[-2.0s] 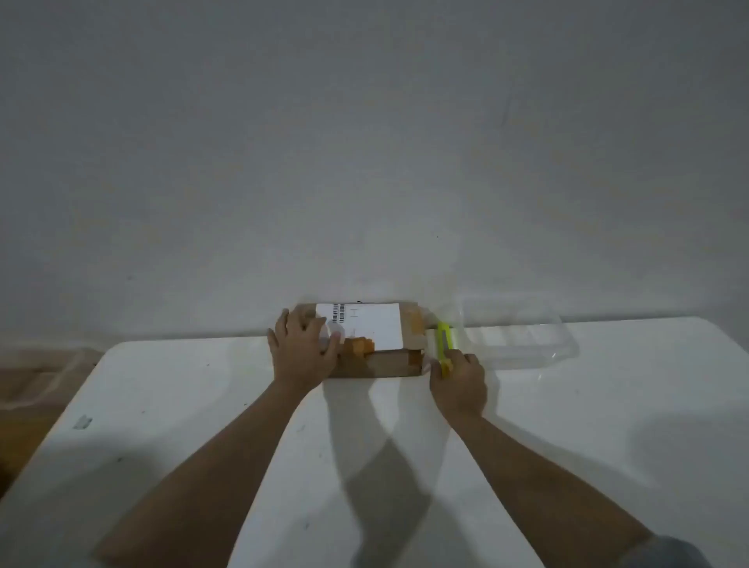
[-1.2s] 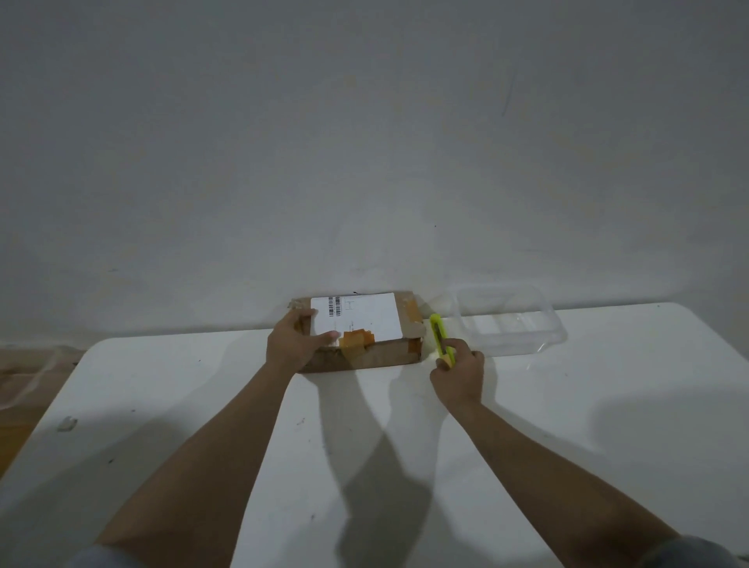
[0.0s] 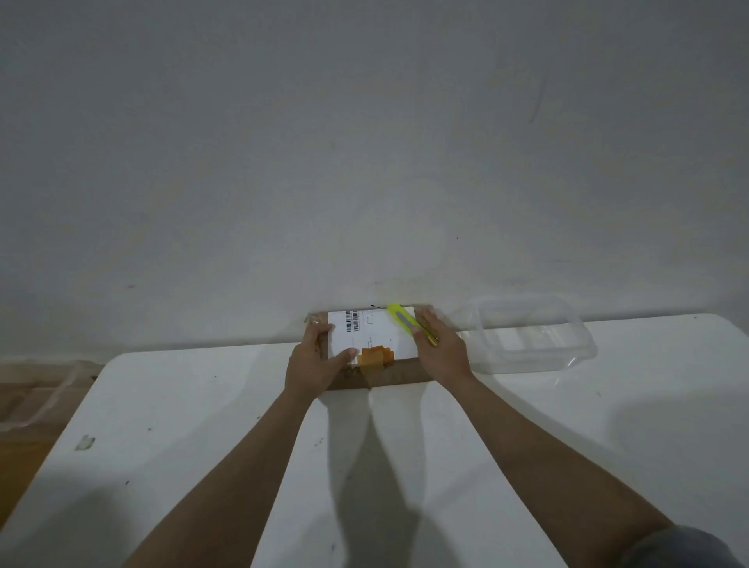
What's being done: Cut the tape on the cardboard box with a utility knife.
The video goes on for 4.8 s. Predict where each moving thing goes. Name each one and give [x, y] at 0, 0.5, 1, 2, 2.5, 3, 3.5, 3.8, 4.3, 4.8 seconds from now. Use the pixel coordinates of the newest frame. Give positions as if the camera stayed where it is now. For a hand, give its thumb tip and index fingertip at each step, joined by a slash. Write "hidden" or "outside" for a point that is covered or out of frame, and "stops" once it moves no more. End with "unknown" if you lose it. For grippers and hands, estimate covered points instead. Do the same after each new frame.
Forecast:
brown cardboard box: [372, 345] [391, 354] [454, 473] [455, 471] [453, 471] [452, 471] [451, 471] [451, 469] [453, 469] [458, 467]
yellow-green utility knife: [412, 324] [440, 331] [507, 441] [578, 421] [578, 448] [576, 446] [586, 460] [592, 468] [627, 493] [586, 453]
left hand: [354, 349]/[333, 330] [370, 359]/[344, 333] [437, 483]/[397, 445] [505, 468]/[480, 411] [505, 469]/[480, 411] [504, 468]/[479, 413] [502, 467]/[478, 412] [502, 466]/[478, 412] [505, 466]/[478, 410] [488, 446]/[472, 404]
right hand: [415, 326]/[418, 309] [444, 333]/[447, 308] [508, 456]/[508, 423] [588, 432]/[576, 432] [585, 456]/[570, 431] [585, 452]/[569, 430] [599, 467]/[577, 446] [604, 471]/[583, 453] [639, 500]/[620, 477] [578, 462]/[573, 471]

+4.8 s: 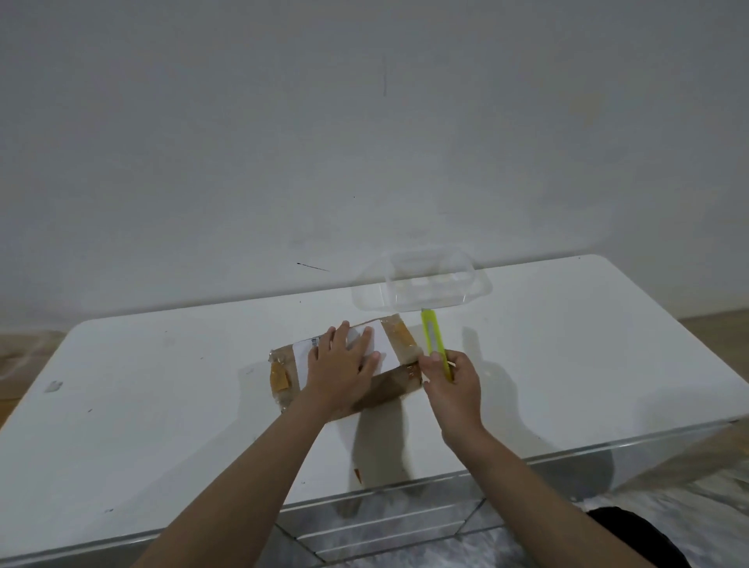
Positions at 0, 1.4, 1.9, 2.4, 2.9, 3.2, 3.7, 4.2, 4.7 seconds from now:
yellow-green utility knife: [437, 344] [414, 338] [392, 327] [400, 328] [401, 337] [409, 356] [422, 375] [431, 403] [450, 391]
left hand: [374, 352]/[368, 327] [375, 380]/[365, 334] [376, 378]/[365, 335] [377, 380]/[365, 335] [376, 379]/[364, 335] [377, 380]/[364, 335] [377, 380]/[365, 336] [378, 380]/[365, 336] [382, 367]/[360, 330]
right hand: [430, 351]/[428, 359] [418, 341]/[410, 339] [402, 332]/[393, 314] [410, 334]/[401, 316] [407, 339]/[399, 325] [419, 357]/[405, 343] [434, 379]/[415, 367] [448, 403]/[425, 393] [456, 395]/[443, 384]

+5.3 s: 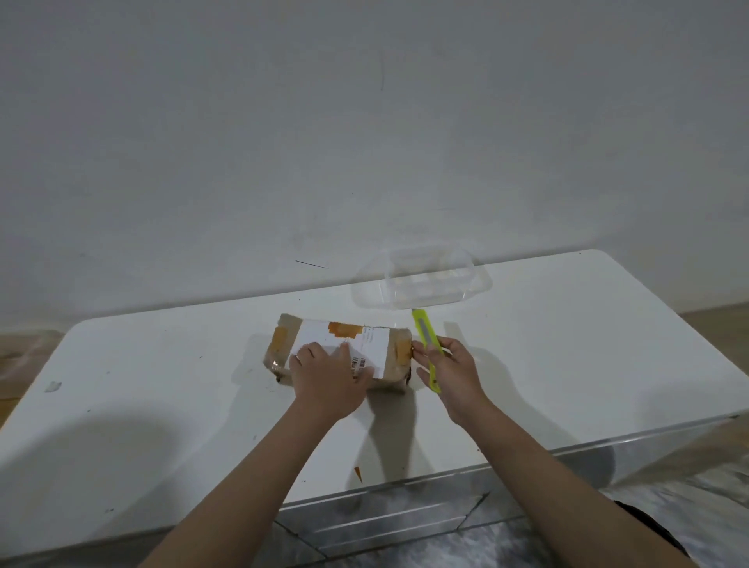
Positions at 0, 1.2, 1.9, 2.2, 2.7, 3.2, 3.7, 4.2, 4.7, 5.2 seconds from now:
yellow-green utility knife: [428, 345] [428, 338] [434, 354] [437, 359] [442, 373] [442, 341] [426, 339] [428, 344] [423, 337] [427, 337]
left hand: [367, 364]/[340, 342] [377, 360]/[371, 330] [378, 361]/[371, 332] [379, 361]/[371, 333] [377, 363]/[371, 332] [371, 367]/[374, 338] [366, 370]/[361, 330] [367, 369]/[362, 331] [370, 370]/[363, 331] [385, 346]/[327, 334]
right hand: [427, 344]/[426, 342] [440, 345]/[431, 334] [446, 361]/[436, 350] [447, 367]/[437, 356] [453, 378]/[442, 367] [444, 343]/[436, 337] [428, 339]/[420, 335] [433, 352]/[417, 343] [420, 345]/[417, 329] [426, 349]/[423, 327]

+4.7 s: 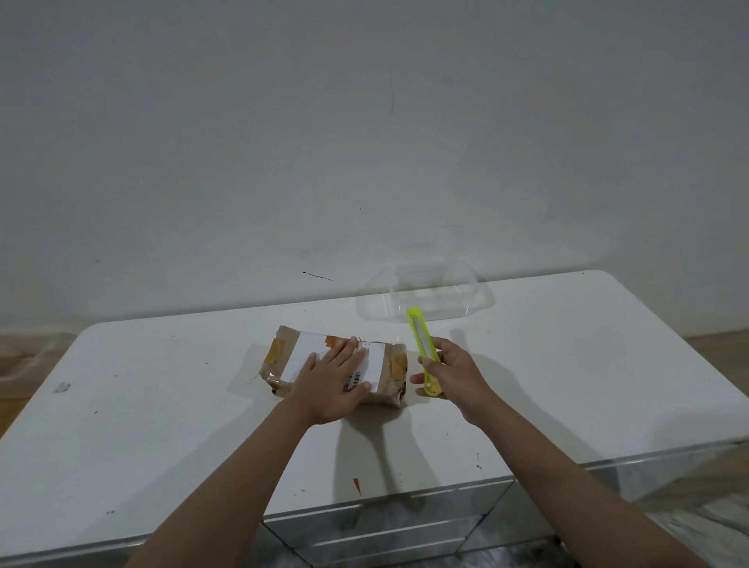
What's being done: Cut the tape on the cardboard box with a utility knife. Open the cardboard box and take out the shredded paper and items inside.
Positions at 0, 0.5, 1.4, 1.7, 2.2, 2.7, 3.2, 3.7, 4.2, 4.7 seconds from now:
brown cardboard box: [335, 367] [334, 367] [329, 373] [329, 373] [328, 371] [328, 371] [317, 373] [325, 357] stops
yellow-green utility knife: [425, 350] [428, 351] [407, 344] [404, 341] [397, 335] [387, 312] [383, 303] stops
left hand: [371, 381]/[366, 343] [388, 359]/[331, 344] [343, 410]/[334, 348] [344, 410]/[334, 348] [349, 411]/[333, 349] [346, 414]/[336, 351] [289, 401]/[318, 350] [292, 396]/[248, 376] [283, 375]/[261, 364] [279, 363]/[252, 356]
right hand: [422, 358]/[419, 342] [428, 362]/[425, 340] [412, 356]/[417, 348] [406, 359]/[417, 353] [403, 364]/[404, 350] [386, 331]/[386, 318] [356, 344]/[349, 323] [373, 362]/[380, 340] [374, 354]/[388, 336] [374, 335]/[390, 323]

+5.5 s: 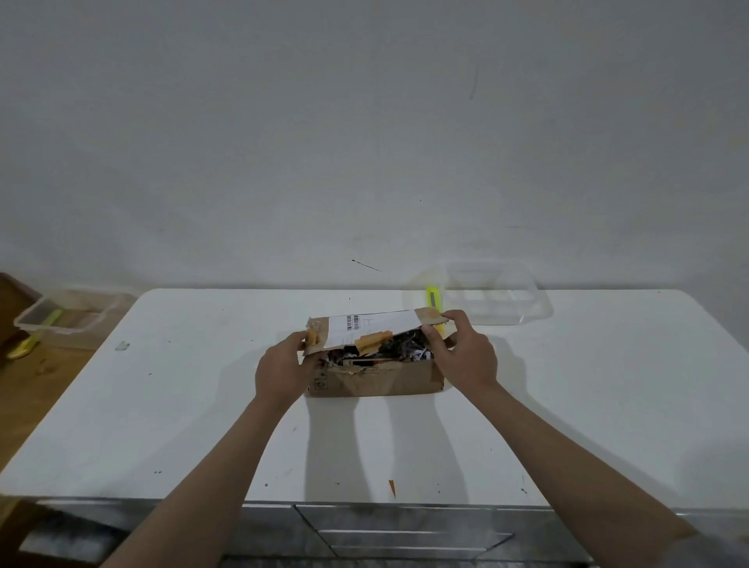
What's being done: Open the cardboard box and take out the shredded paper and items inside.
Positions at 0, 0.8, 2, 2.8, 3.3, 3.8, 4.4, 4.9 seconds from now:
brown cardboard box: [374, 356] [374, 362] [373, 359] [375, 354] [376, 366] [378, 368] [378, 371] [378, 365]
left hand: [316, 349]/[307, 333] [314, 320]/[301, 329] [344, 366]/[319, 307] [350, 341]/[338, 321] [341, 341]/[337, 325] [329, 333]/[336, 326] [332, 334]/[336, 334] [338, 329]/[338, 313]
right hand: [427, 323]/[443, 315] [433, 316]/[440, 323] [427, 332]/[430, 304] [415, 332]/[408, 319] [408, 331]/[407, 309] [404, 321]/[401, 316] [407, 325]/[403, 326] [405, 323]/[405, 307]

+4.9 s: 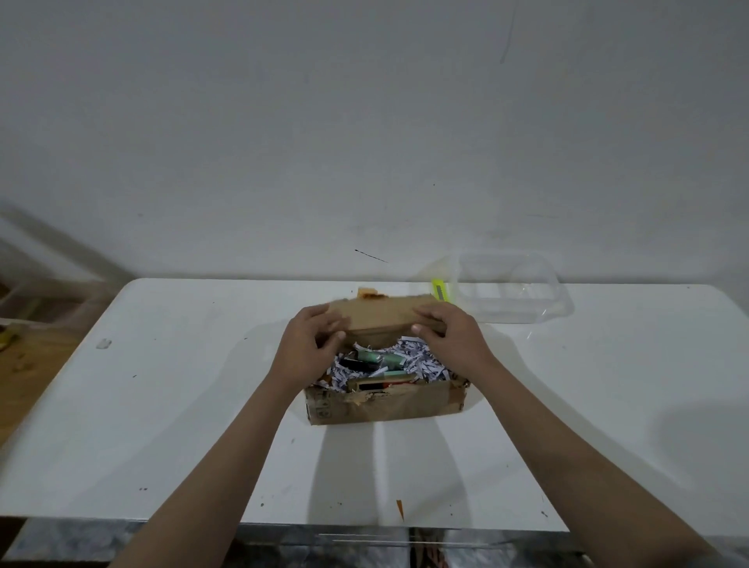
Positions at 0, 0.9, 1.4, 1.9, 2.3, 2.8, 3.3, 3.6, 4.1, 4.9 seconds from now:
brown cardboard box: [384, 372] [384, 366] [384, 366] [384, 366] [384, 366] [384, 366] [383, 363] [374, 341] [366, 352] [366, 352]
bunch of shredded paper with small items: [383, 365] [378, 366] [379, 366] [379, 371] [382, 371] [380, 371] [380, 368] [373, 351] [367, 347] [365, 342]
left hand: [340, 331]/[340, 312] [361, 345]/[359, 346] [365, 356]/[368, 346] [376, 379]/[375, 348] [372, 406]/[380, 355] [364, 409]/[379, 359] [365, 397]/[381, 347] [359, 377]/[373, 325] [352, 359]/[363, 324] [352, 342]/[358, 315]
right hand: [415, 325]/[414, 307] [393, 371]/[410, 353] [394, 370]/[407, 335] [393, 380]/[399, 346] [393, 390]/[393, 361] [397, 397]/[387, 362] [396, 393]/[381, 353] [392, 374]/[374, 335] [375, 358]/[359, 327] [376, 342]/[371, 321]

